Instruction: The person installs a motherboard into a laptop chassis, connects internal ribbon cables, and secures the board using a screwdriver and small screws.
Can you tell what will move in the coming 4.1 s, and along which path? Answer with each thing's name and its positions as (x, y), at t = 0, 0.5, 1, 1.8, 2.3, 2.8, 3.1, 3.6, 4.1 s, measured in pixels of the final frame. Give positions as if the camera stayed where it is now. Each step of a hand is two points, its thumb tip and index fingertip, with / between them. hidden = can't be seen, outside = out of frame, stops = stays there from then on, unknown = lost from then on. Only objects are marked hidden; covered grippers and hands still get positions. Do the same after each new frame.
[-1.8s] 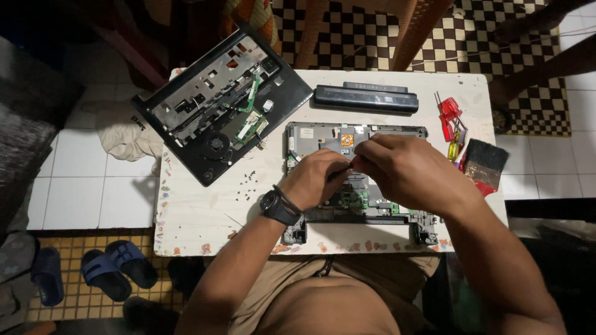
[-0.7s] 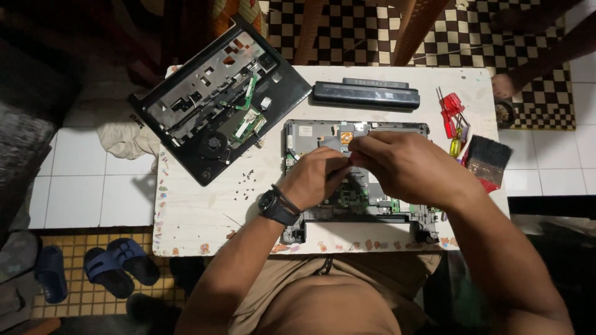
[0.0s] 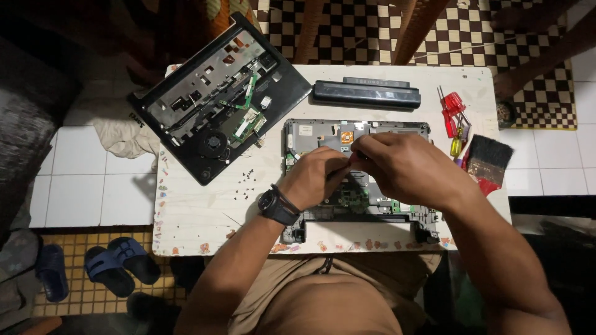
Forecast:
red and black handled screwdriver: (356, 160) (356, 161) (374, 150) (377, 158) (352, 186) (286, 197) (287, 198) (312, 198) (330, 205)
tiny screw: hidden hidden hidden hidden hidden hidden (248, 192) (262, 186) (278, 188)
left hand: (346, 169)/(350, 168) (347, 169)/(349, 168) (334, 173)/(352, 161) (326, 149)/(338, 137) (224, 178)/(223, 171) (220, 188)/(221, 186) (219, 187)/(222, 186) (252, 198)/(248, 187) (272, 192)/(278, 184)
right hand: (358, 162)/(362, 159) (359, 163)/(361, 161) (391, 156)/(382, 143) (389, 163)/(384, 149) (360, 191)/(360, 177) (295, 207)/(290, 193) (294, 207)/(290, 194) (326, 208)/(323, 193) (344, 216)/(343, 201)

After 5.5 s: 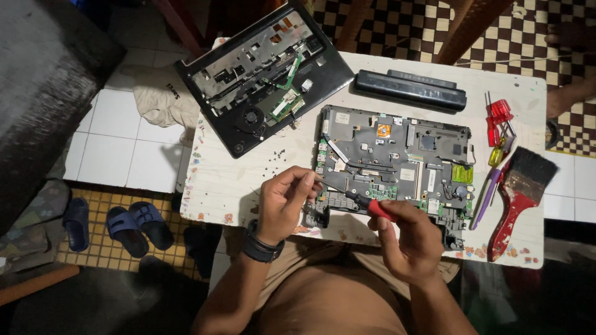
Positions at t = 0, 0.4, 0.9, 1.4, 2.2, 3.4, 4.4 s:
red and black handled screwdriver: (370, 205) (375, 206) (452, 185) (438, 156) (425, 150) (413, 136) (413, 137)
tiny screw: (315, 179) (324, 179) (399, 156) (398, 153) (391, 161) hidden hidden
left hand: (312, 180)/(320, 180) (323, 179)/(329, 179) (350, 179)/(353, 173) (388, 214)/(385, 179) (388, 213)/(387, 179) (410, 149)/(406, 150) (409, 149)/(410, 148)
right hand: (381, 222)/(387, 206) (383, 225)/(390, 207) (467, 195)/(471, 181) (450, 151)/(453, 143) (419, 143)/(436, 150) (407, 141)/(422, 118) (411, 141)/(431, 139)

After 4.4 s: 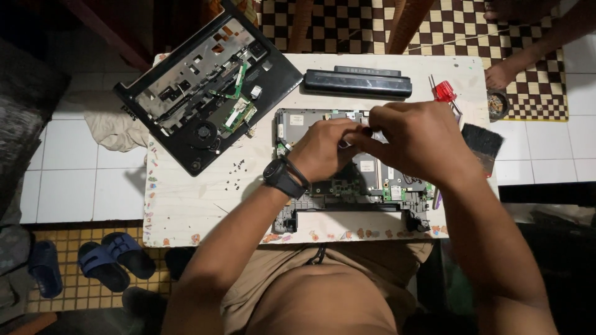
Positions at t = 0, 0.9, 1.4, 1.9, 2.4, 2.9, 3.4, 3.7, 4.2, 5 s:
left hand: (361, 145)/(362, 144) (362, 145)/(370, 128) (363, 153)/(366, 141) (359, 172)/(342, 155) (355, 171)/(347, 151) stops
right hand: (360, 138)/(378, 133) (365, 145)/(369, 119) (370, 141)/(371, 132) (371, 134)/(365, 129) (369, 138)/(373, 131) (372, 136)/(369, 127) (375, 133)/(368, 129) (372, 135)/(366, 133) (372, 134)/(368, 136) (370, 132)/(365, 123)

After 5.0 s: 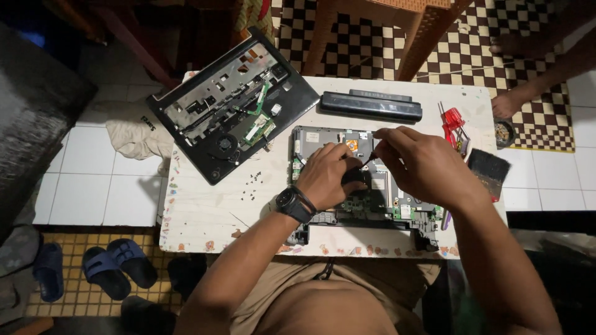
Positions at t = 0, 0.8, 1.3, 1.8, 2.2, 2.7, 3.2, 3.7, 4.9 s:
red and black handled screwdriver: (373, 155) (373, 158) (374, 160) (371, 159) (395, 158) (402, 184) (305, 211) (296, 200) (319, 205)
left hand: (364, 187)/(359, 167) (365, 186)/(354, 173) (368, 187)/(356, 170) (366, 188)/(359, 168) (369, 187)/(360, 168) (339, 151)/(344, 141) (204, 160)/(229, 160) (224, 174)/(232, 172) (261, 188)/(266, 178)
right hand: (384, 149)/(379, 141) (379, 153)/(378, 151) (381, 155)/(380, 149) (381, 160)/(377, 157) (397, 162)/(399, 150) (407, 187)/(401, 178) (310, 219)/(302, 204) (301, 210)/(294, 195) (327, 215)/(323, 199)

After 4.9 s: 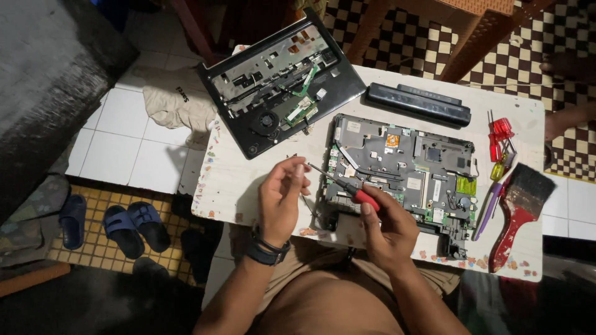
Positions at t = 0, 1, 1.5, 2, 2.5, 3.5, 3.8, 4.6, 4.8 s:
red and black handled screwdriver: (357, 194) (367, 208) (366, 209) (371, 209) (387, 213) (452, 196) (446, 194) (443, 192) (441, 187)
tiny screw: (306, 163) (316, 180) (319, 181) (326, 185) (340, 188) (410, 185) stops
left hand: (300, 168)/(305, 160) (310, 178)/(319, 180) (313, 177)/(322, 181) (324, 180)/(328, 187) (334, 182)/(345, 189) (389, 230)/(400, 192) (390, 229)/(401, 190) (378, 225)/(399, 190) (386, 223)/(397, 194)
right hand: (364, 205)/(362, 188) (376, 222)/(378, 202) (372, 224)/(375, 208) (379, 226)/(381, 210) (396, 228)/(398, 208) (456, 194)/(461, 185) (451, 193)/(455, 184) (445, 192)/(449, 182) (437, 186)/(451, 181)

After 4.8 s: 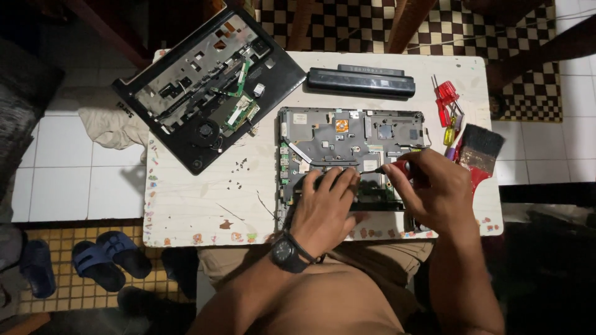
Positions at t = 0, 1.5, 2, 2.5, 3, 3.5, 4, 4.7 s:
red and black handled screwdriver: (391, 168) (376, 165) stops
left hand: (348, 211)/(354, 180) (356, 178)/(375, 160) (358, 179)/(372, 167) (375, 175)/(377, 158) (366, 171)/(376, 158) (352, 172)/(374, 158) (370, 170)/(369, 164) (363, 171)/(372, 164)
right hand: (387, 168)/(400, 161) (387, 181)/(384, 158) (383, 168)/(383, 161) (377, 171)/(383, 164) (373, 170)/(388, 165) (373, 166)/(393, 168) (377, 173)/(387, 168) (382, 174)/(379, 157)

